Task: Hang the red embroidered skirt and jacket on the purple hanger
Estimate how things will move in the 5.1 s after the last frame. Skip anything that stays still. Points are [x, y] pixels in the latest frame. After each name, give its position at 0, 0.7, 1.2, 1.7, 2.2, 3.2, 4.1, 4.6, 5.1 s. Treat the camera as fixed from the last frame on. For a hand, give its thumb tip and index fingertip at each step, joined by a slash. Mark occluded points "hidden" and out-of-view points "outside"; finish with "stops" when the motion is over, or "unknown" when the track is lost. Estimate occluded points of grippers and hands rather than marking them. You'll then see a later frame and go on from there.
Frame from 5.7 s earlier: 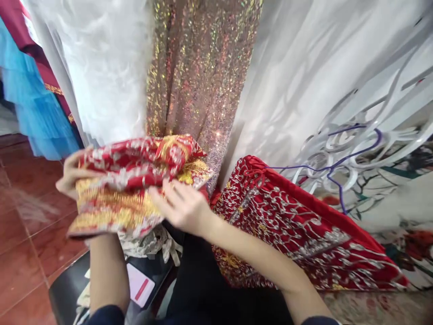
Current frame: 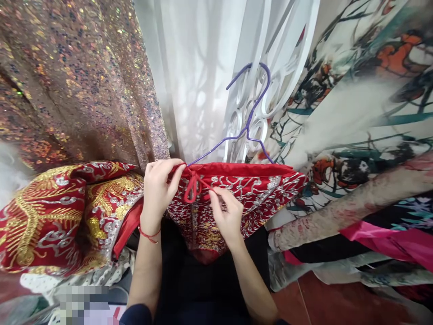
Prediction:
red skirt with silver embroidery: [227, 194] [222, 201] [232, 201] [238, 198] [230, 194] [226, 188] [229, 195] [226, 199] [219, 199]
left hand: [182, 168]/[183, 167] [186, 168]/[184, 168] [182, 174]/[183, 172] [185, 170]/[183, 169] [186, 190]/[197, 185] [193, 201]/[202, 202] [180, 171]/[187, 166] [181, 173]/[183, 171] [172, 168]/[169, 163]
right hand: [214, 194]/[210, 194] [250, 211]/[247, 210] [196, 183]/[188, 169] [196, 217]/[209, 219] [228, 219]/[231, 231] [207, 204]/[207, 214] [192, 178]/[194, 181] [188, 183]/[184, 192] unknown

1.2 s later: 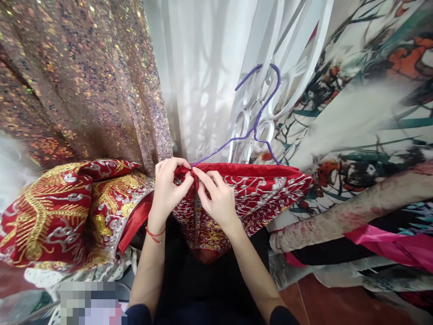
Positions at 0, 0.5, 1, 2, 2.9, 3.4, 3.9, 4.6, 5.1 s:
red skirt with silver embroidery: [237, 200] [243, 198] [235, 194] [230, 188] [234, 195] [230, 199] [224, 199] [227, 197] [222, 197]
left hand: [187, 172]/[188, 171] [190, 169]/[188, 168] [191, 189]/[202, 184] [197, 200]/[206, 201] [186, 169]/[192, 165] [187, 172]/[189, 170] [177, 167]/[175, 162] [183, 143]/[180, 141] [165, 151]/[166, 156]
right hand: [201, 182]/[194, 168] [202, 216]/[214, 218] [232, 218]/[236, 231] [211, 203]/[211, 213] [197, 177]/[199, 180] [192, 182]/[188, 191] unknown

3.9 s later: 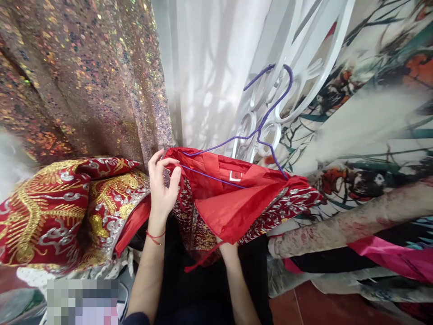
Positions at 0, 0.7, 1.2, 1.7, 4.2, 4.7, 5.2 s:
red skirt with silver embroidery: [227, 203] [229, 201] [224, 201] [230, 206] hidden outside [55, 248]
left hand: [179, 168]/[177, 162] [185, 143]/[183, 141] [167, 150]/[167, 155] [174, 150]/[173, 152] unknown

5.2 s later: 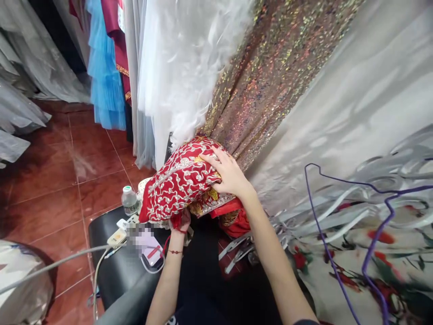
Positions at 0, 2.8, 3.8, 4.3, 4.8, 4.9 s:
red skirt with silver embroidery: [181, 181] [313, 212] [285, 245] [306, 250] [315, 249] [313, 251]
purple wire hanger: [386, 199] [386, 199] [386, 199] [386, 199] [386, 199] [388, 183]
left hand: [175, 202]/[181, 197] [313, 178]/[303, 179] [294, 179]/[287, 183] [315, 186]/[308, 187] [299, 179]/[292, 180] [299, 181]/[292, 182]
right hand: [215, 183]/[202, 157] [316, 250]/[327, 238] [265, 288]/[270, 284] outside [359, 322]/outside [359, 319]/[350, 318]

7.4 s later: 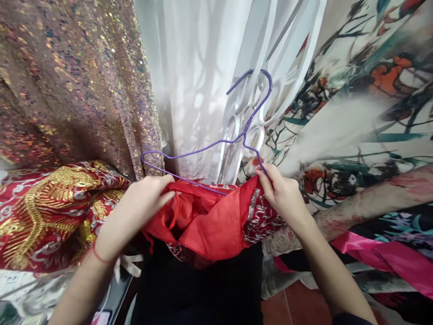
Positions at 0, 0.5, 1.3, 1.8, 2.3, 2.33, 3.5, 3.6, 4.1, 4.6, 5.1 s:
red skirt with silver embroidery: [213, 221] [208, 211] [199, 205] [202, 203] [200, 203] [201, 203] [203, 198] [202, 199] [204, 209] [203, 195] [200, 198]
purple wire hanger: [242, 139] [238, 139] [242, 143] [234, 140] stops
right hand: [256, 173]/[254, 168] [254, 173]/[252, 168] [255, 178]/[257, 173] [247, 178]/[250, 171] [252, 182]/[255, 173] [253, 182]/[255, 173] [250, 185]/[251, 174] [248, 194]/[242, 183] [203, 176]/[203, 180] [201, 153]/[195, 158] [182, 155]/[184, 150]

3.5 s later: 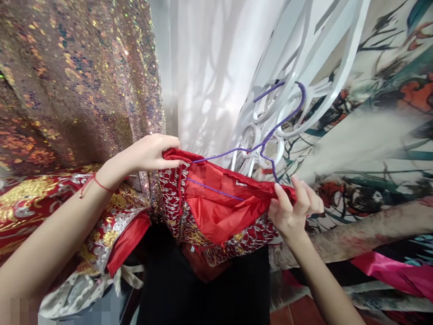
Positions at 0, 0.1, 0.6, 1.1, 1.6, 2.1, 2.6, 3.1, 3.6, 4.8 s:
red skirt with silver embroidery: [220, 212] [219, 213] [222, 225] [222, 210] [220, 214] [231, 204] stops
left hand: [183, 162]/[175, 161] [183, 162]/[176, 162] [184, 165]/[178, 164] [188, 179]/[191, 161] [197, 164]/[178, 171] [199, 166]/[178, 171] [199, 167]/[182, 174] stops
right hand: [269, 199]/[273, 188] [265, 207]/[261, 196] [220, 188]/[219, 191] [218, 163]/[211, 168] [199, 166]/[202, 160] [180, 208]/[180, 210] [178, 207]/[179, 211] [181, 207]/[182, 209] stops

